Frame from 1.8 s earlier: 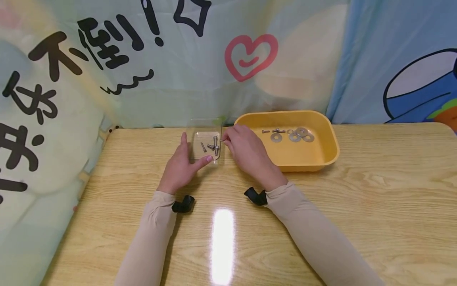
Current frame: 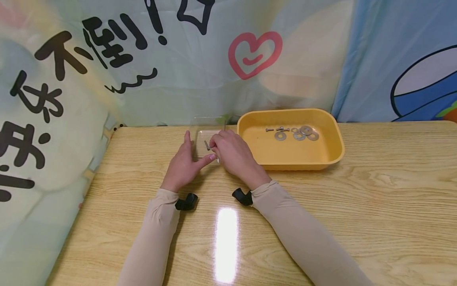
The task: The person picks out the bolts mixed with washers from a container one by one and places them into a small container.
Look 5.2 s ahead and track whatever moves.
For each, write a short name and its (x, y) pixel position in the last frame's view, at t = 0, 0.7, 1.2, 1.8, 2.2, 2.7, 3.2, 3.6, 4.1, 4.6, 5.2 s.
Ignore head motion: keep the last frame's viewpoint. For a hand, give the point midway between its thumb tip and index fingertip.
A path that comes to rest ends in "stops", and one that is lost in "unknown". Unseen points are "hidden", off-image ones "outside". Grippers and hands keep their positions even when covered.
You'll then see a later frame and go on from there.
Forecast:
right hand: (229, 147) (229, 148) (231, 144) (232, 143) (237, 142) (247, 139) (256, 137) (263, 134) (270, 132) (275, 131) (276, 134)

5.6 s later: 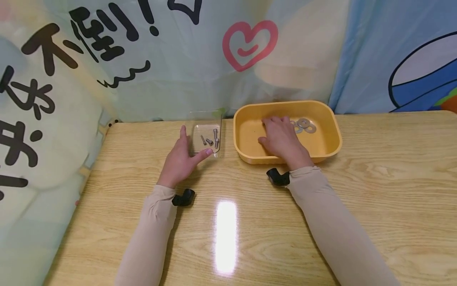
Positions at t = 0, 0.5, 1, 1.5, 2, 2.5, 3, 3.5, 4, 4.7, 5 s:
right hand: (274, 130) (278, 132) (281, 135) (282, 136) (281, 137) (280, 135) (278, 131) (278, 127) (274, 125) (270, 123) (267, 125)

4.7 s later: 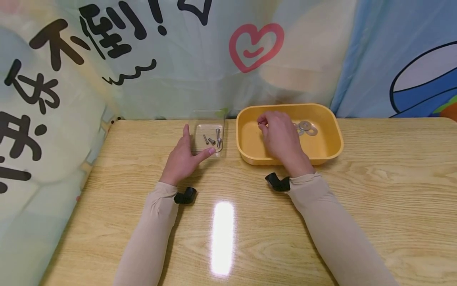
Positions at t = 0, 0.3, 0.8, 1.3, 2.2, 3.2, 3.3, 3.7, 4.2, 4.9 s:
small silver bolt: (259, 124) (257, 126) (253, 126) (243, 128) (221, 133) (212, 140) stops
right hand: (272, 125) (270, 126) (266, 127) (256, 129) (236, 135) (228, 140) stops

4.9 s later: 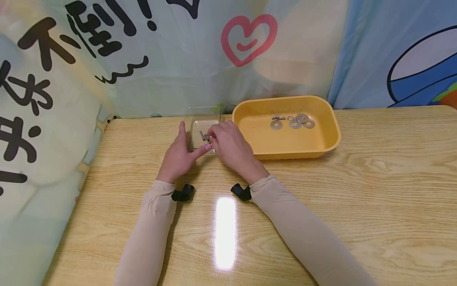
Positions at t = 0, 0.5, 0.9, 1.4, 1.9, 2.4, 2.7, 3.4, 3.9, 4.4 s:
right hand: (226, 137) (226, 135) (230, 130) (236, 126) (243, 122) (254, 117) (259, 115) (270, 115) (278, 118) (285, 119)

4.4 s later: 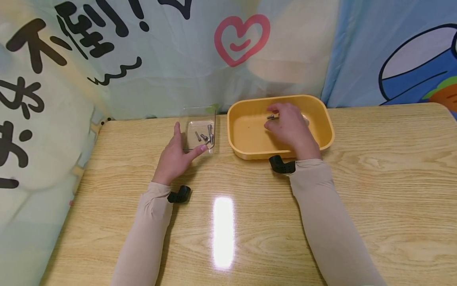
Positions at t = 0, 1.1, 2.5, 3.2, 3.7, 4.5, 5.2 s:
thin silver bolt: hidden hidden hidden hidden (266, 119) (257, 117) (242, 120)
right hand: (280, 118) (284, 125) (284, 128) (285, 124) (282, 121) (273, 118) (258, 121)

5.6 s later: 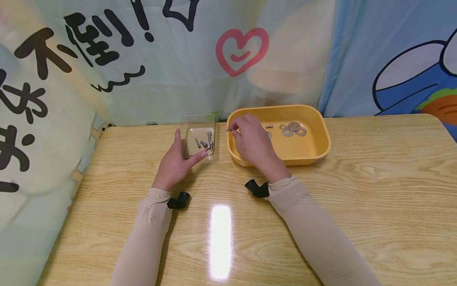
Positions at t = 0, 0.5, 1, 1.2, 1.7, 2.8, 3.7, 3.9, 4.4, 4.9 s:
thin silver bolt: (231, 130) (224, 134) (215, 139) (213, 140) (207, 146) (205, 146) (192, 150) (192, 150) (192, 150) hidden
right hand: (246, 132) (239, 135) (232, 140) (230, 141) (225, 144) (224, 146) (227, 142) (228, 140) (230, 138) (235, 136)

